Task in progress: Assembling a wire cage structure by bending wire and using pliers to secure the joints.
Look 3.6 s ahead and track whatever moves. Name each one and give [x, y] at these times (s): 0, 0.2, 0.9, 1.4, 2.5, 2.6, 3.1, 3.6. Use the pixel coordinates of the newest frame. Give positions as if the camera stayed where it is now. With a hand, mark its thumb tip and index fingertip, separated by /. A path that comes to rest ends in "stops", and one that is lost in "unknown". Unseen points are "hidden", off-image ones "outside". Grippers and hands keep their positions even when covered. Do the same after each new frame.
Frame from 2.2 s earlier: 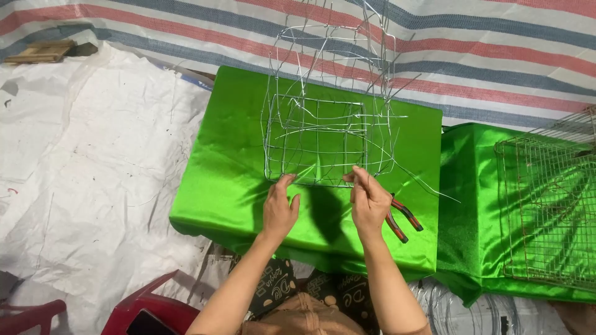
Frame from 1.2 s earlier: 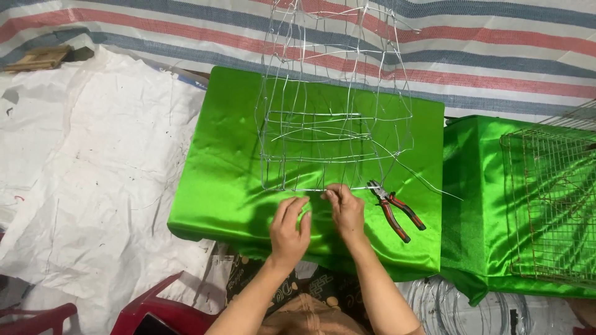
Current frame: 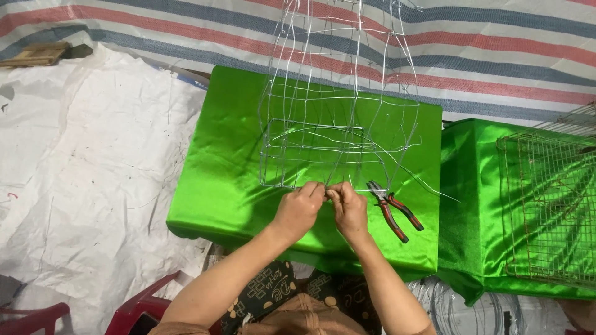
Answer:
wire cage frame: [337, 93] [339, 94] [341, 91] [339, 92] [307, 106] [294, 114] [294, 114] [295, 105]
long wire strand: hidden hidden [412, 124] [469, 118] [500, 150] [499, 151] [392, 136] [493, 159]
left hand: [320, 194]/[322, 189] [316, 194]/[322, 190] [300, 192]/[297, 175] [294, 184]/[287, 165] [229, 169]/[232, 161] [229, 168]/[222, 157] [295, 229]/[281, 210] [305, 222]/[289, 187]
right hand: [329, 191]/[328, 192] [329, 192]/[327, 193] [338, 191]/[335, 190] [375, 212]/[373, 204] [397, 205]/[397, 194] [401, 208]/[395, 197] [378, 204]/[376, 199] [390, 207]/[389, 201]

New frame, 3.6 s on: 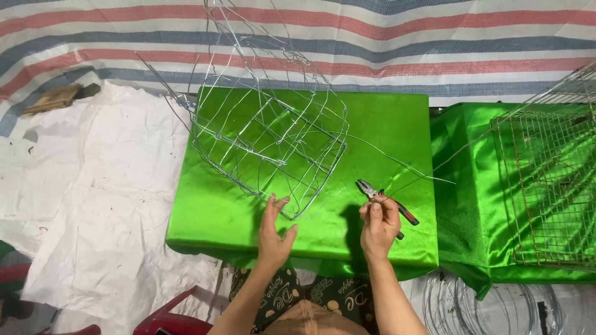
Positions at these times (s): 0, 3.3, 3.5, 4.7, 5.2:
wire cage frame: [268, 114] [251, 95] [251, 95] [248, 101] [245, 103]
long wire strand: [475, 141] [399, 57] [387, 75] [465, 147] [459, 140]
right hand: [378, 203]/[376, 197] [354, 192]/[348, 189] [357, 193]/[352, 189] [342, 196]/[336, 189] [335, 200]/[329, 192]

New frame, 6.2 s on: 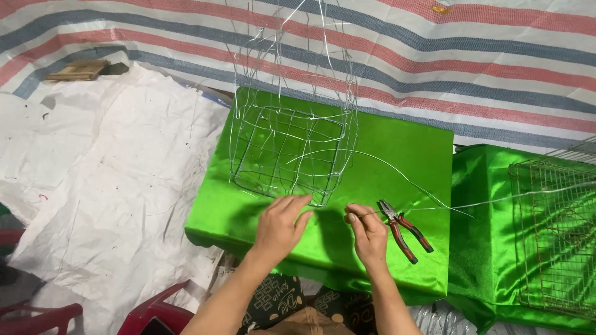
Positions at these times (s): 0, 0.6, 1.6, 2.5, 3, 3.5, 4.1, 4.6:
wire cage frame: [293, 110] [290, 114] [275, 108] [243, 116] [262, 114] [279, 113] [300, 116] [296, 119]
long wire strand: [480, 203] [488, 194] [469, 177] hidden hidden [402, 147] [400, 138] [404, 131]
left hand: [312, 214]/[314, 200] [311, 214]/[317, 203] [300, 201]/[312, 170] [321, 192]/[321, 185] [325, 203]/[328, 192] [329, 212]/[332, 196] [300, 220]/[300, 215] [298, 221]/[294, 216]
right hand: [352, 215]/[348, 206] [357, 224]/[353, 214] [345, 221]/[340, 212] [318, 182]/[313, 179] [345, 188]/[340, 183] [361, 216]/[358, 207] [348, 222]/[346, 213] [344, 226]/[342, 220]

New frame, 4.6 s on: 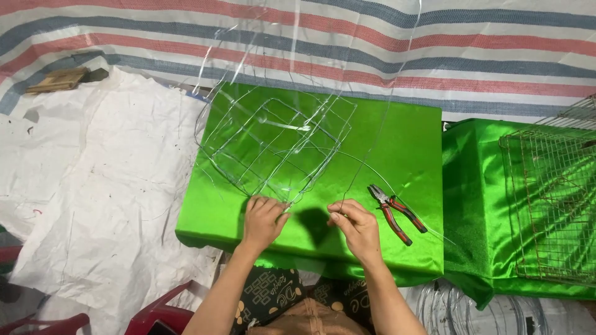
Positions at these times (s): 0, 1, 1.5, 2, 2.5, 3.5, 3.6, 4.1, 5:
wire cage frame: [277, 110] [269, 112] [271, 110] [270, 109] [256, 109] [258, 116] [258, 116] [275, 104] [293, 95]
long wire strand: [386, 112] [329, 163] [336, 167] [387, 112] [402, 110] [380, 112] [384, 111] [398, 106] [414, 103]
left hand: [289, 213]/[285, 209] [284, 212]/[284, 207] [286, 212]/[285, 212] [276, 209]/[280, 209] [246, 207]/[256, 201] [256, 215]/[248, 204] [269, 223]/[257, 205] [274, 186]/[281, 185] [275, 172]/[272, 145]
right hand: [334, 214]/[331, 208] [313, 220]/[310, 215] [321, 217]/[318, 212] [328, 215]/[326, 210] [332, 213]/[330, 206] [322, 216]/[321, 212] [322, 216]/[320, 212] [328, 213]/[326, 210] [334, 209]/[333, 204]

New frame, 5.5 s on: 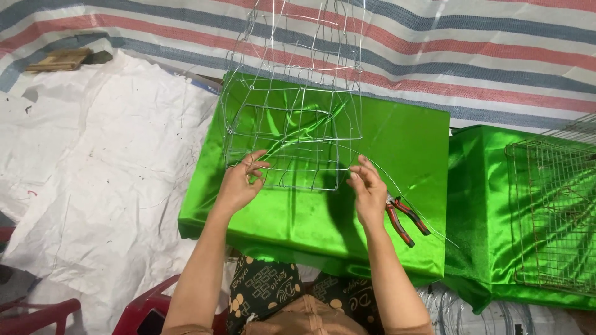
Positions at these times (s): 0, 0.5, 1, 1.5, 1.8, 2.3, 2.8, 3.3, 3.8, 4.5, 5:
wire cage frame: [296, 93] [253, 86] [326, 86] [331, 91] [332, 91] [330, 93] [333, 99] stops
long wire strand: [391, 107] [322, 77] [403, 90] [406, 107] [460, 145] [476, 167] [381, 108] [365, 106] [350, 104] [391, 114] [431, 106]
left hand: [259, 183]/[266, 153] [221, 168]/[236, 148] [290, 168]/[301, 161] [295, 170]/[307, 162] [306, 180]/[311, 159] [310, 188]/[294, 145] [306, 191]/[291, 152] [304, 195]/[287, 167] [328, 194]/[335, 191] [329, 188]/[339, 191] [333, 190]/[340, 191]
right hand: [352, 175]/[349, 168] [321, 151]/[317, 142] [410, 160]/[408, 149] [359, 187]/[355, 183] [340, 190]/[337, 187] [361, 168]/[356, 163] [334, 180]/[332, 177] [334, 180]/[329, 178] [331, 180]/[327, 177] [349, 181]/[344, 178] [356, 179]/[352, 174]

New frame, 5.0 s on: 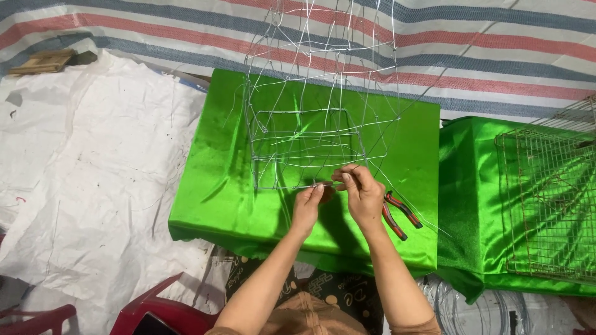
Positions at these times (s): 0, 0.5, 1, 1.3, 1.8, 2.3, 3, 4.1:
wire cage frame: [321, 95] [321, 98] [318, 94] [319, 93] [313, 100] [313, 100] [306, 105] [302, 105]
long wire strand: [419, 98] [399, 104] [441, 231] [415, 264] [393, 256] [399, 262] [358, 248] [334, 233]
right hand: [346, 173]/[342, 169] [342, 174]/[340, 171] [366, 197]/[365, 196] [368, 220]/[371, 222] [351, 210]/[354, 205] [345, 214]/[348, 208] [331, 214]/[331, 204] [326, 205]/[321, 192]

